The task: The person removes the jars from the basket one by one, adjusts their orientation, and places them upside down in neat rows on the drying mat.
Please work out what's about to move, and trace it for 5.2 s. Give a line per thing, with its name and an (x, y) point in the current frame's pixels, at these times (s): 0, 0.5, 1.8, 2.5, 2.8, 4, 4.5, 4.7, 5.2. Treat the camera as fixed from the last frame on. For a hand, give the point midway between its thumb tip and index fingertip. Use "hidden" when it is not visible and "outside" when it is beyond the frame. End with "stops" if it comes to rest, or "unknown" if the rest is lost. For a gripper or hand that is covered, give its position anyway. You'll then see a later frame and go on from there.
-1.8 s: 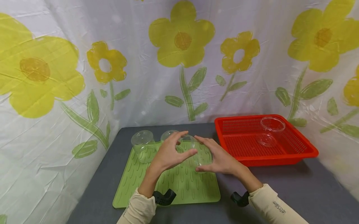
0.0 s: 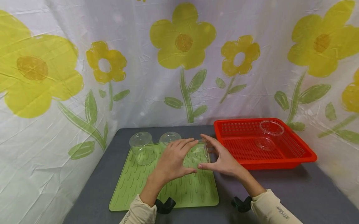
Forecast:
left hand: (194, 156) (189, 149) (123, 149) (130, 174) (131, 177) stops
right hand: (196, 149) (200, 144) (199, 141) (196, 143) (196, 144) (249, 109) (270, 115) (272, 122) (273, 125)

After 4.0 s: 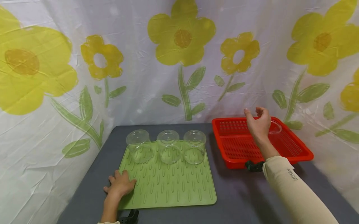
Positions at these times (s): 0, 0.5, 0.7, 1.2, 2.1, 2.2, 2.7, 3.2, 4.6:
clear plastic jar: (268, 134) (268, 134) (266, 134) (266, 134) (263, 127) (261, 126) (250, 125) (238, 124) (201, 146)
left hand: (128, 176) (128, 176) (128, 176) (128, 176) (128, 176) (128, 175) (125, 164) (141, 142) (193, 142)
right hand: (248, 108) (268, 114) (270, 121) (271, 123) (265, 118) (263, 117) (254, 115) (239, 113) (199, 136)

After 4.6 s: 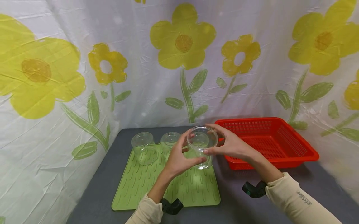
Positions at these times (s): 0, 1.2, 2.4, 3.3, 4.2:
clear plastic jar: (202, 146) (195, 153) (195, 163) (194, 158) (195, 162)
left hand: (195, 143) (184, 148) (189, 156) (175, 151) (194, 164)
right hand: (201, 137) (197, 150) (195, 162) (202, 153) (195, 157)

